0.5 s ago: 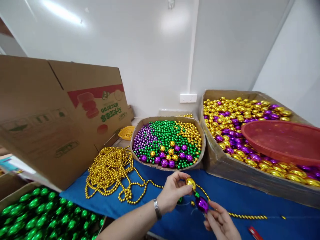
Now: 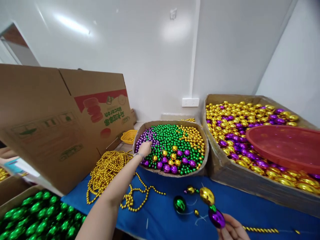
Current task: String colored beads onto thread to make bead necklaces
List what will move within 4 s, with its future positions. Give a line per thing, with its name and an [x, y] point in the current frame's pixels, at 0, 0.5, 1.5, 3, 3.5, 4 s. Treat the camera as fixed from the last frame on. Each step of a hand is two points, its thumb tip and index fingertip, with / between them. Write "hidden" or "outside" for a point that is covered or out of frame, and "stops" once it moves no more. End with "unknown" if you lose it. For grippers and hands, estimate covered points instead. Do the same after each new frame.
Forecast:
long beading needle: [200, 202] [190, 185] [217, 224] hidden [235, 180] hidden
partly strung bead necklace: [193, 191] [193, 191] [193, 191] hidden [221, 216] [221, 216]
large purple bead: [208, 216] [210, 217] [208, 217] [214, 227] stops
small green bead: [202, 205] [204, 206] [201, 206] hidden [222, 229] [222, 229]
large gold bead: [195, 193] [196, 194] [193, 194] outside stops
small purple bead: hidden [165, 151] [191, 184] outside outside hidden
left hand: [156, 144]/[155, 142] [164, 149]/[166, 148] [191, 185]/[189, 182] unknown

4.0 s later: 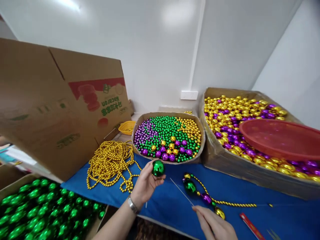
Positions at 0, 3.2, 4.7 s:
long beading needle: hidden [201, 175] [209, 206]
extra-large green bead: [158, 169] [206, 192] [198, 197]
small gold bead: hidden [190, 152] [192, 184]
left hand: [153, 164]/[157, 161] [191, 151]/[192, 149] [195, 178]/[194, 178]

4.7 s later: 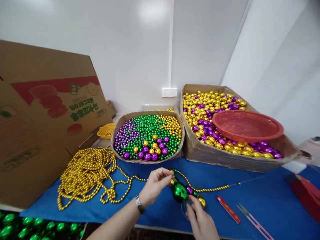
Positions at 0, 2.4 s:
extra-large green bead: [180, 192] [159, 188]
small gold bead: [172, 181] [169, 197]
left hand: [173, 176]/[174, 175] [168, 190]/[167, 189]
right hand: [190, 205]/[186, 196] outside

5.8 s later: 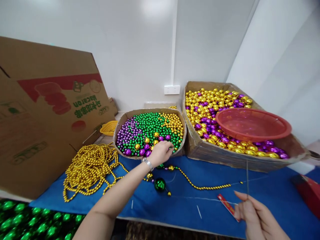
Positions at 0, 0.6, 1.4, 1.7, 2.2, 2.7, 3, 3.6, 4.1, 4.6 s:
long beading needle: hidden [238, 179] [198, 175] [191, 177] [176, 182] [178, 182] [178, 184] [173, 180] [175, 185] [177, 187]
large purple bead: hidden hidden [167, 147] [163, 152] [158, 165] [159, 170] [160, 170] [156, 166] [162, 172] [163, 175]
left hand: [173, 149]/[174, 149] [167, 140]/[168, 142] [169, 149]/[172, 145] [162, 149]/[165, 146] [158, 163]/[161, 157] [161, 169]/[162, 163] [164, 172]/[165, 165] [160, 171]/[161, 161] [165, 175]/[164, 165] [169, 182]/[166, 169]

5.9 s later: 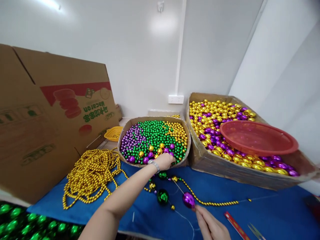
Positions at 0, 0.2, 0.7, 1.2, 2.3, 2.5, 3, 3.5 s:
long beading needle: [181, 189] [184, 188] [184, 181] [186, 184] [182, 179] [182, 180] [197, 204] [198, 206]
large purple bead: [189, 200] [192, 199] [193, 195] [193, 195] [192, 196] [193, 196] [191, 196] [192, 199]
small green bead: hidden hidden [176, 168] [180, 172] [186, 186] [186, 185] [185, 188] [186, 190]
large gold bead: hidden hidden hidden hidden [174, 165] [176, 167] [180, 177] [178, 176]
left hand: [175, 165]/[176, 165] [177, 164]/[177, 163] [176, 166]/[178, 165] [181, 173]/[179, 170] [174, 162]/[173, 159] [176, 166]/[175, 162] [184, 182]/[178, 171] [183, 180]/[178, 171]
right hand: [198, 217]/[191, 207] [202, 216]/[194, 206] [204, 213]/[196, 203] [204, 213]/[197, 204] [202, 213]/[195, 204] [203, 213]/[196, 204] [201, 213]/[195, 205] [200, 212]/[197, 208]

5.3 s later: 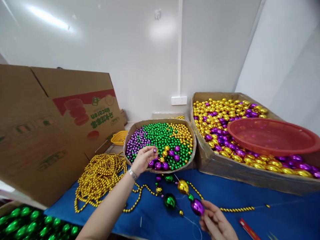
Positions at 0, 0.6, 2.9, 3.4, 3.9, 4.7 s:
long beading needle: [177, 178] [207, 214] [193, 192] [171, 201] [175, 203] [184, 213]
large purple bead: [198, 207] [199, 208] [183, 209] stops
small green bead: [191, 197] [192, 197] [187, 203] hidden hidden hidden
large gold bead: [183, 187] [184, 186] [191, 208] stops
small purple bead: [155, 151] [174, 171] [188, 210] stops
extra-large green bead: hidden hidden hidden [134, 180] [155, 184] [169, 199]
left hand: [154, 149]/[156, 148] [173, 168]/[174, 170] unknown
right hand: [205, 214]/[202, 202] [209, 215]/[205, 203] [202, 212]/[194, 207] [191, 229]/[182, 219] [194, 227]/[186, 219] [194, 226]/[185, 218]

